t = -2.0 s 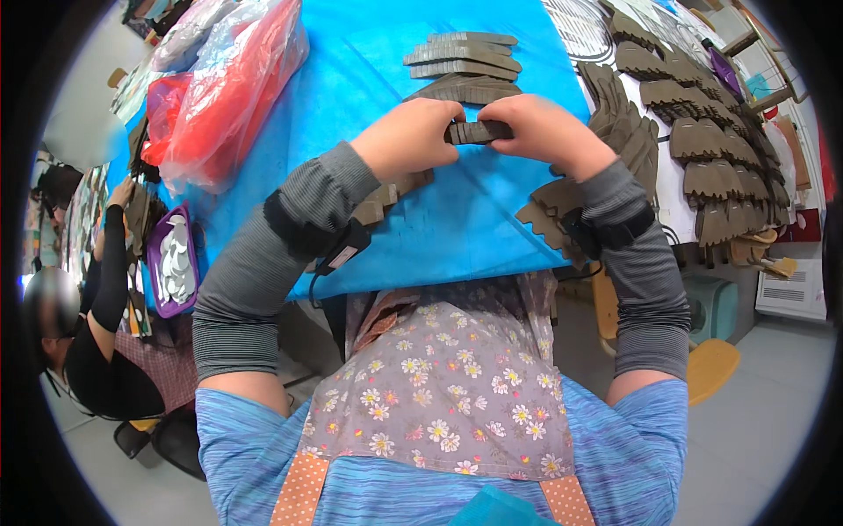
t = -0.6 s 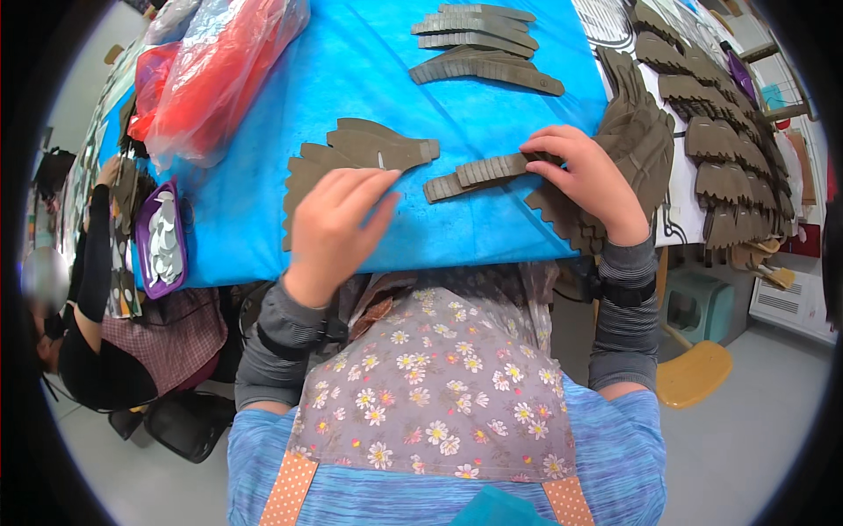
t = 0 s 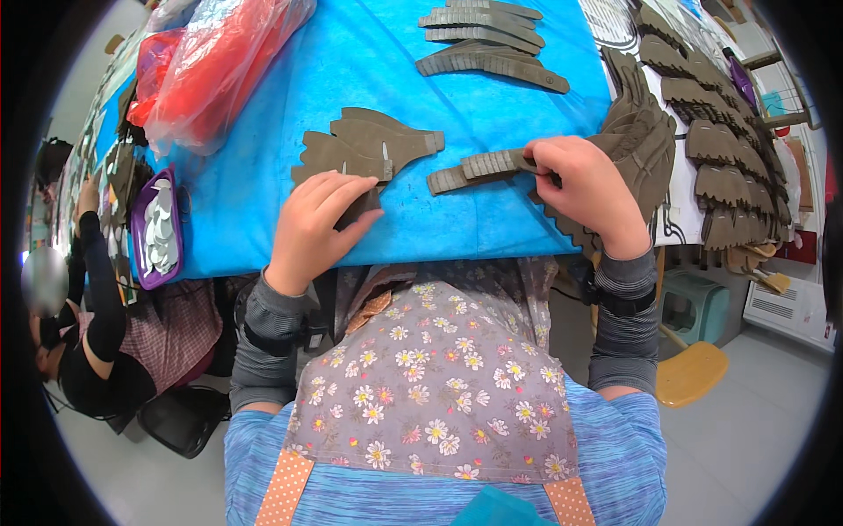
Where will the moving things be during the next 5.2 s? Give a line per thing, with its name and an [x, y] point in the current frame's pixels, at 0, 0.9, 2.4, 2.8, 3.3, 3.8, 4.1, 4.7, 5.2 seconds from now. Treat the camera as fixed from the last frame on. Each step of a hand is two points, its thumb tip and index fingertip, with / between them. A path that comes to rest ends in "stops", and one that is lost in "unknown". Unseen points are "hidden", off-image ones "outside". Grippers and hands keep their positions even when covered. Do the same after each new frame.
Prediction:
brown fan-shaped piece: [353, 205] [369, 240] [397, 273] [438, 232] [475, 283] [606, 220] [558, 204] stops
brown strip: [516, 159] [428, 231] [434, 170] [469, 84] [513, 99] [655, 145] [648, 143] hidden hidden
brown fan-shaped piece: hidden [334, 172] [334, 172] [334, 172] [334, 172] [334, 172] [351, 172] [386, 239] [394, 238]
left hand: [372, 214]/[372, 183] [400, 252]/[399, 235] [402, 249]/[386, 234] [438, 167]/[437, 153] [477, 195]/[476, 158] [433, 267]/[462, 205] [354, 183]/[361, 141] [401, 244]/[402, 211] [413, 248]/[415, 216]
right hand: [540, 174]/[549, 167] [433, 250]/[435, 234] [440, 236]/[450, 229] [448, 166]/[460, 160] [530, 118]/[526, 123] [656, 157]/[656, 161] [584, 160]/[587, 151] [529, 165]/[535, 150] [527, 160]/[523, 144]

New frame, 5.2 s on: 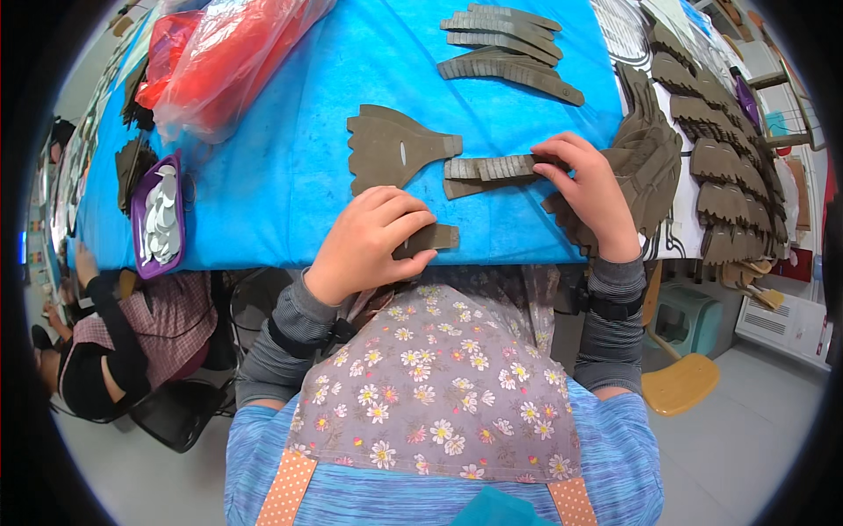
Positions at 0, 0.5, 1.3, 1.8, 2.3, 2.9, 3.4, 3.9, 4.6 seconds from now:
brown fan-shaped piece: [408, 239] [411, 240] [412, 240] [411, 240] [411, 241] [415, 244] [403, 257] [457, 234] [474, 211]
brown strip: [529, 163] [528, 165] [473, 235] [472, 234] [472, 235] [482, 228] [478, 214] [419, 118] [484, 102]
left hand: [423, 250]/[428, 218] [423, 251]/[431, 222] [428, 253]/[441, 234] [428, 252]/[441, 233] [429, 253]/[442, 233] [431, 269]/[453, 232] [442, 249]/[443, 220] [451, 192]/[483, 168] [459, 173]/[456, 163]
right hand: [539, 169]/[536, 153] [540, 168]/[547, 159] [472, 255]/[480, 239] [465, 254]/[474, 240] [466, 252]/[473, 238] [469, 252]/[473, 235] [485, 248]/[487, 237] [492, 194]/[497, 185] [487, 173]/[490, 170]

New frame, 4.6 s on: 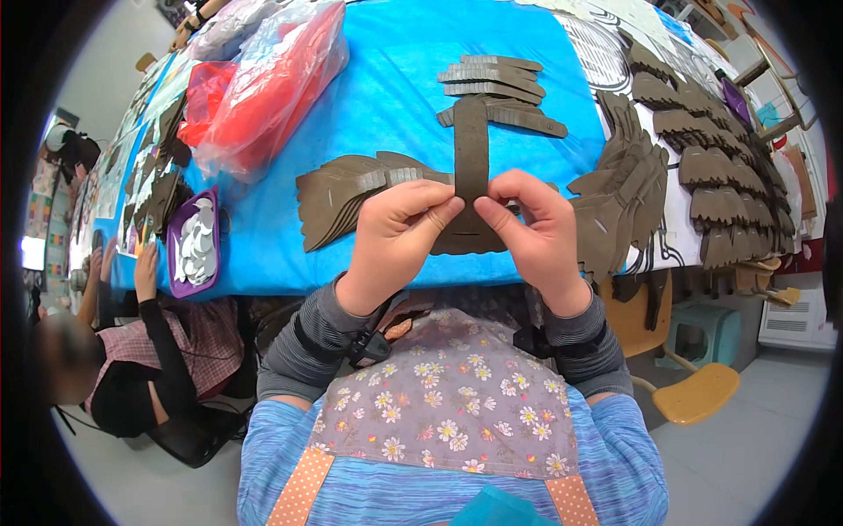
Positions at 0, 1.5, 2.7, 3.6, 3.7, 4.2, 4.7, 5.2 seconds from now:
brown fan-shaped piece: [468, 234] [599, 193] [595, 225] stops
brown strip: [470, 145] [663, 150] hidden hidden hidden hidden hidden hidden
brown fan-shaped piece: hidden hidden [436, 242] [428, 246] [428, 245] [428, 243] [421, 262] [500, 224]
brown strip: hidden hidden [499, 259] [510, 262] [512, 260] [506, 262] [516, 256] [551, 138]
left hand: [454, 205]/[452, 197] [548, 219]/[580, 162] [439, 268]/[447, 253] [465, 290]/[481, 273] [465, 291]/[483, 272] [467, 287]/[482, 271] [476, 270]/[482, 251] [504, 197]/[503, 188]
right hand: [476, 203]/[480, 200] [666, 155]/[661, 147] [501, 271]/[504, 261] [500, 262]/[504, 256] [502, 259]/[506, 253] [508, 283]/[500, 268] [536, 283]/[528, 269] [519, 200]/[526, 190]

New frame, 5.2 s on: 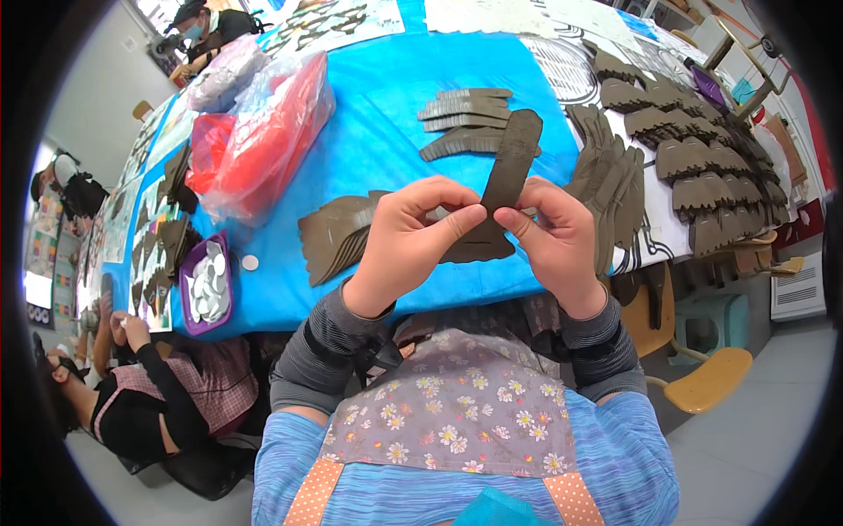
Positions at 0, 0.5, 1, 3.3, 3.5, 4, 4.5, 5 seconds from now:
brown fan-shaped piece: [477, 242] [526, 252] [572, 237] stops
brown strip: [514, 158] [564, 133] [623, 178] hidden hidden hidden hidden hidden
brown fan-shaped piece: hidden hidden hidden [364, 285] [363, 285] [363, 285] [369, 288] [409, 296]
brown strip: hidden hidden hidden [442, 289] [440, 287] [439, 288] [448, 285] [415, 204]
left hand: [479, 218]/[477, 210] [508, 268]/[504, 222] [457, 295]/[468, 259] [420, 312]/[412, 291] [420, 313]/[412, 291] [419, 315]/[419, 285] [415, 312]/[415, 276] [418, 274]/[405, 259]
right hand: [492, 218]/[499, 209] [578, 118]/[573, 116] [631, 170]/[637, 166] [441, 304]/[440, 290] [439, 305]/[439, 290] [436, 304]/[438, 290] [463, 297]/[468, 289] [422, 262]/[429, 251]

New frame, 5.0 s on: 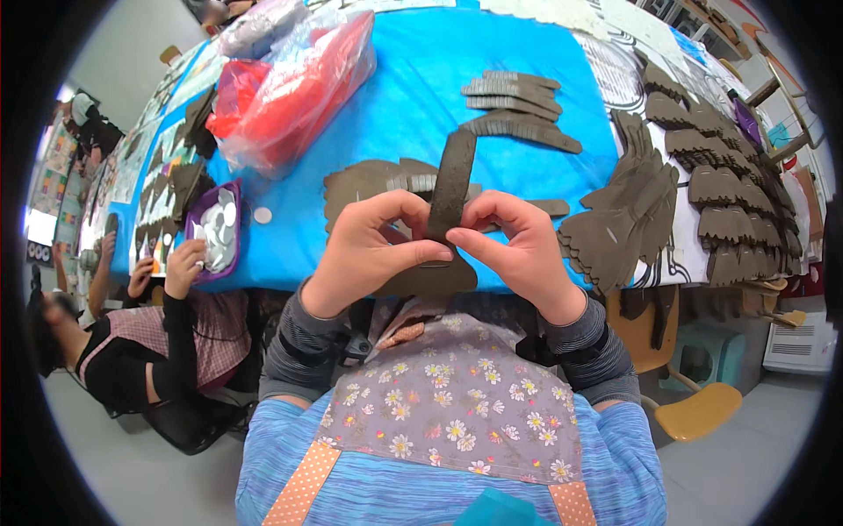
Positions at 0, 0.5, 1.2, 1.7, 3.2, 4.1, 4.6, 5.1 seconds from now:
brown fan-shaped piece: [432, 272] [472, 261] [542, 240] [586, 228] stops
brown strip: [453, 178] [522, 155] hidden hidden hidden hidden hidden hidden
brown fan-shaped piece: hidden hidden [363, 193] [363, 194] [418, 272] [417, 289] [463, 254] [493, 267]
brown strip: hidden hidden hidden [534, 209] [481, 274] [481, 254] [467, 175] [560, 163]
left hand: [444, 250]/[432, 233] [479, 219]/[482, 204] [379, 202]/[378, 174] [375, 206]/[367, 185] [451, 289]/[454, 271] [450, 279]/[452, 259] [466, 236]/[449, 226] [502, 257]/[506, 217]
right hand: [452, 239]/[460, 229] [526, 152]/[523, 163] [555, 200]/[558, 189] [530, 211]/[537, 204] [478, 288]/[483, 275] [496, 283]/[504, 277] [470, 231]/[482, 221] [549, 142]/[547, 146]

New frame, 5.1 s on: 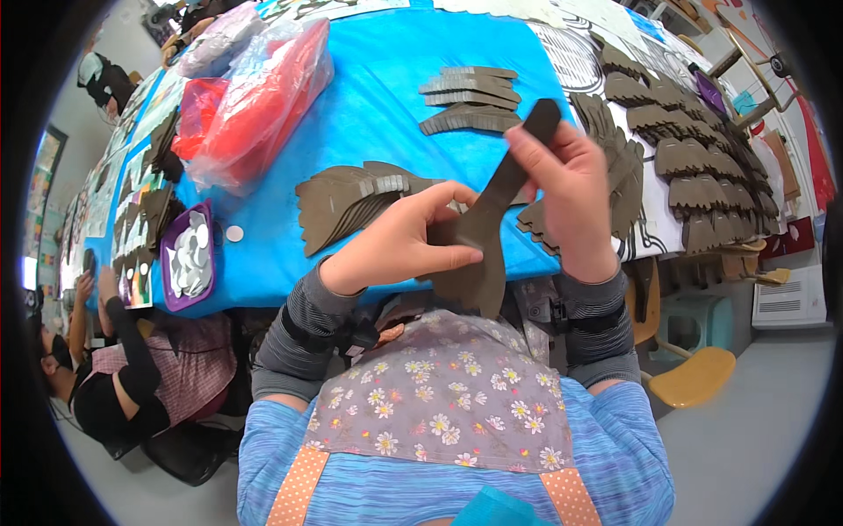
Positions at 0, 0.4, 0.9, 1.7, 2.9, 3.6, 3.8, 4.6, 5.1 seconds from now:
brown fan-shaped piece: [466, 260] [563, 227] [560, 227] [560, 227] [560, 227] [560, 227] [560, 227] [560, 227] hidden
brown strip: [523, 151] [616, 169] hidden hidden hidden hidden hidden hidden hidden
brown fan-shaped piece: hidden [323, 207] [335, 202] [393, 264] [399, 268] [385, 286] [410, 274] [493, 248] [583, 210]
brown strip: hidden hidden [506, 200] [459, 259] [454, 257] [458, 247] [449, 205] [562, 153] hidden
left hand: [474, 249]/[474, 210] [411, 247]/[419, 201] [352, 207]/[346, 184] [425, 279]/[418, 261] [426, 283]/[432, 252] [428, 268]/[419, 250] [416, 251]/[414, 242] [477, 272]/[485, 215] [354, 204]/[348, 173]
right hand: [510, 131]/[508, 135] [605, 160]/[622, 148] [496, 203]/[501, 195] [455, 276]/[459, 259] [449, 274]/[452, 261] [473, 256]/[476, 251] [473, 255]/[480, 245] [567, 133]/[566, 137] [496, 203]/[497, 190]

